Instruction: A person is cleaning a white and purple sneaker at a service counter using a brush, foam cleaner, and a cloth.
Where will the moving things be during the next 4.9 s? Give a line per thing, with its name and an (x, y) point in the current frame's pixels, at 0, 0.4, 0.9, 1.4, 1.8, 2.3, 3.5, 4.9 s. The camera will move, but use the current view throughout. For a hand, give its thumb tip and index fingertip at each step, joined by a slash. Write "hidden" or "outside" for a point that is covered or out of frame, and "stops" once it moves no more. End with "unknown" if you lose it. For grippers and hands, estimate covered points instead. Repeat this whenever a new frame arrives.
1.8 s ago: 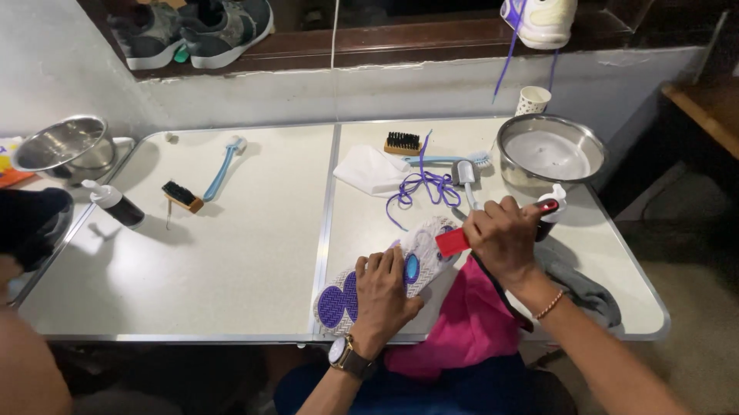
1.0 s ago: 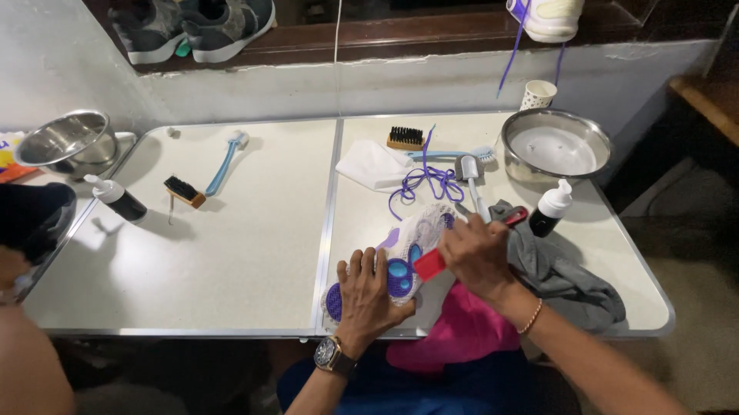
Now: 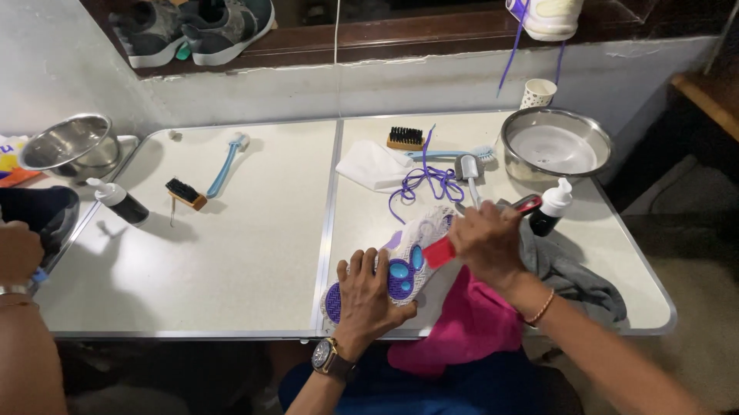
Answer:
red scrub brush: (479, 231) (465, 243) (497, 221) (489, 240) (477, 251) (518, 219) (475, 246) (487, 240)
right hand: (459, 218)/(469, 240) (444, 230)/(453, 252) (476, 204)/(482, 222) (464, 227)/(475, 245) (457, 229)/(465, 256) (500, 203)/(502, 221) (456, 238)/(463, 257) (460, 231)/(472, 253)

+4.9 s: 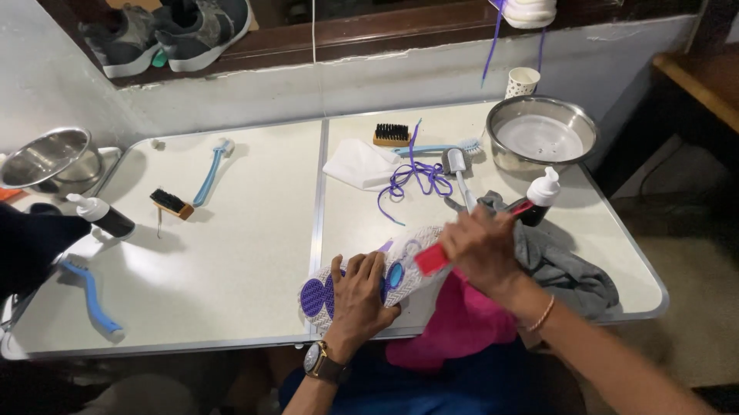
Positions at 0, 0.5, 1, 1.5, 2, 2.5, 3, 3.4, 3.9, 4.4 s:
white and purple sneaker: (375, 279) (376, 280) (376, 282) (379, 283) (379, 283) (380, 284) (382, 284) (383, 287) (390, 291) (385, 287)
red scrub brush: (472, 235) (473, 233) (495, 233) (484, 249) (497, 227) (484, 233) (503, 218) (497, 219) (479, 240) (497, 240)
left hand: (398, 305)/(383, 256) (400, 307)/(387, 256) (392, 313)/(385, 261) (391, 314)/(387, 262) (392, 317)/(386, 264) (391, 319)/(388, 266) (396, 317)/(389, 266) (395, 315)/(392, 270) (397, 322)/(403, 275) (398, 321)/(397, 272)
right hand: (445, 228)/(459, 249) (457, 223)/(461, 247) (475, 218)/(480, 234) (460, 233)/(471, 253) (482, 211)/(487, 232) (464, 219)/(473, 241) (487, 205)/(491, 226) (482, 205)/(488, 230) (459, 231)/(468, 249) (480, 231)/(490, 251)

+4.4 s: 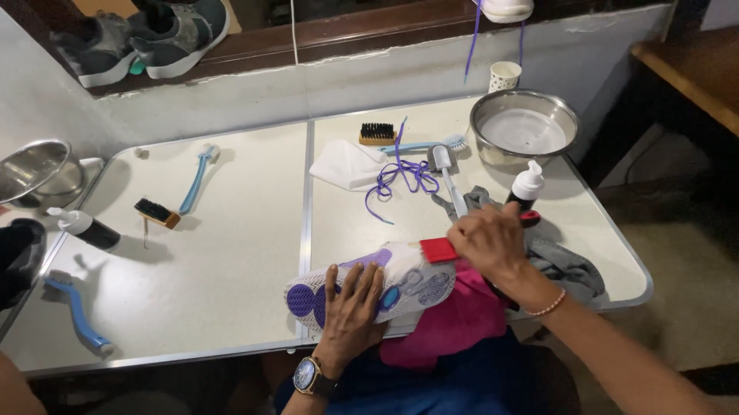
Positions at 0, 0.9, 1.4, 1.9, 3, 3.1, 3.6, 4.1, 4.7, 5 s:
white and purple sneaker: (369, 287) (369, 289) (367, 289) (366, 287) (360, 278) (358, 275) (356, 273) stops
red scrub brush: (478, 235) (483, 233) (466, 233) (458, 239) (458, 261) (453, 265) (451, 255) (443, 267) (442, 259) (444, 253)
left hand: (384, 320)/(381, 272) (383, 319)/(379, 271) (384, 315)/(376, 271) (382, 315)/(375, 269) (386, 297)/(371, 250) (385, 293)/(369, 247) (380, 289)/(366, 246) (380, 279)/(363, 246) (383, 282)/(361, 243) (382, 280)/(358, 241)
right hand: (461, 227)/(472, 246) (467, 225)/(475, 242) (449, 224)/(454, 243) (442, 227)/(447, 249) (442, 250)/(451, 240) (435, 256)/(448, 246) (434, 247)/(446, 238) (425, 262)/(438, 247) (423, 244)/(437, 240) (424, 239)/(439, 236)

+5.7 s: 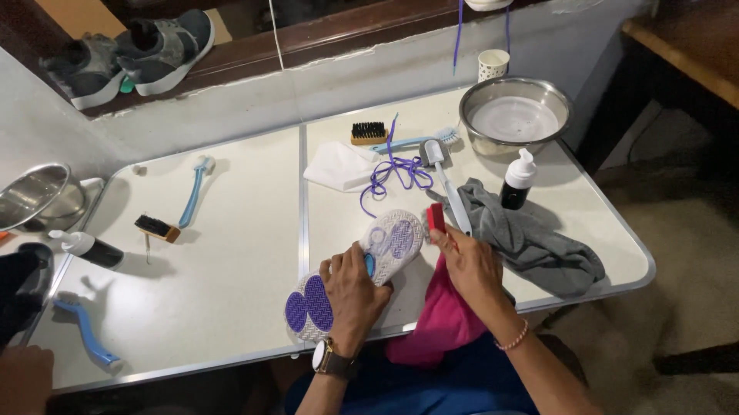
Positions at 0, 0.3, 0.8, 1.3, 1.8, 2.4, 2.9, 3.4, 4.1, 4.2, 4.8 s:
red scrub brush: (449, 243) (448, 247) (450, 272) (451, 249) (450, 257) (452, 251) (453, 261) (458, 266) (454, 258) (459, 255) (448, 242)
right hand: (431, 231)/(437, 230) (432, 241)/(436, 243) (431, 268)/(442, 257) (431, 242)/(435, 237) (429, 255)/(442, 244) (431, 245)/(445, 256) (431, 257)/(445, 250) (440, 256)/(449, 265) (426, 260)/(445, 259) (427, 256)/(454, 264) (406, 245)/(430, 242)

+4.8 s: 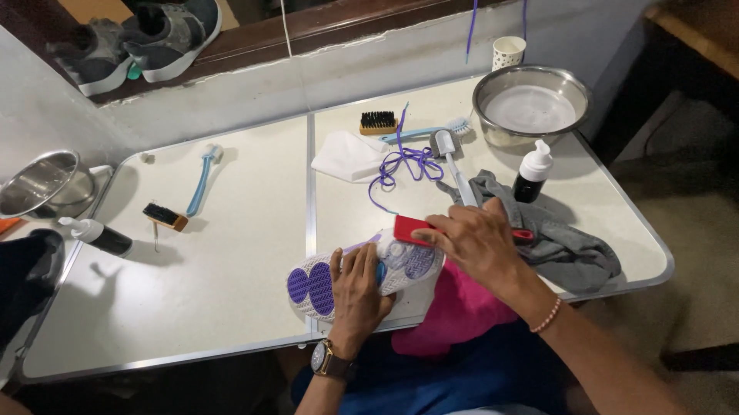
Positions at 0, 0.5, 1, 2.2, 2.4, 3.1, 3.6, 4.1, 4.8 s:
white and purple sneaker: (364, 273) (362, 273) (363, 270) (362, 271) (362, 269) (362, 265) (362, 265) (357, 255) (361, 263)
red scrub brush: (460, 234) (460, 230) (464, 223) (453, 226) (470, 238) (464, 257) (476, 232) (461, 243) (456, 203)
left hand: (386, 291)/(376, 245) (388, 293)/(374, 245) (390, 293)/(376, 245) (387, 288)/(373, 241) (389, 287)/(373, 239) (389, 282)/(370, 236) (392, 281)/(371, 236) (389, 272)/(366, 229) (392, 274)/(367, 237)
right hand: (417, 236)/(441, 234) (414, 233)/(432, 220) (424, 224)/(444, 220) (410, 230)/(432, 223) (427, 238)/(449, 232) (419, 252)/(441, 247) (433, 224)/(457, 221) (417, 237)/(438, 229) (417, 198)/(434, 205)

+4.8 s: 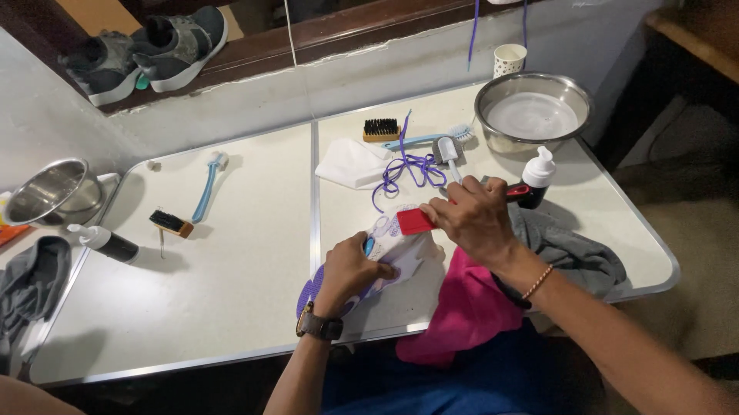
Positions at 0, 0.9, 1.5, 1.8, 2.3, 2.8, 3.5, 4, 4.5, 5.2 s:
white and purple sneaker: (367, 267) (367, 266) (363, 269) (362, 270) (372, 274) (374, 276) (368, 275) (373, 279) stops
red scrub brush: (462, 207) (463, 218) (477, 233) (469, 245) (472, 248) (472, 248) (501, 269) (504, 266) (483, 249) (489, 228)
left hand: (398, 278)/(373, 242) (394, 288)/(371, 241) (388, 292)/(371, 243) (385, 291)/(369, 244) (398, 294)/(382, 248) (397, 295)/(384, 253) (395, 292)/(378, 255) (409, 304)/(394, 267) (407, 304)/(396, 268) (402, 298)/(395, 267)
right hand: (423, 203)/(439, 209) (425, 216)/(440, 220) (440, 220)/(449, 227) (442, 221)/(465, 253) (451, 233)/(483, 263) (451, 235)/(483, 262) (481, 263)/(508, 282) (461, 262)/(486, 264) (442, 229)/(460, 249) (459, 220)/(474, 243)

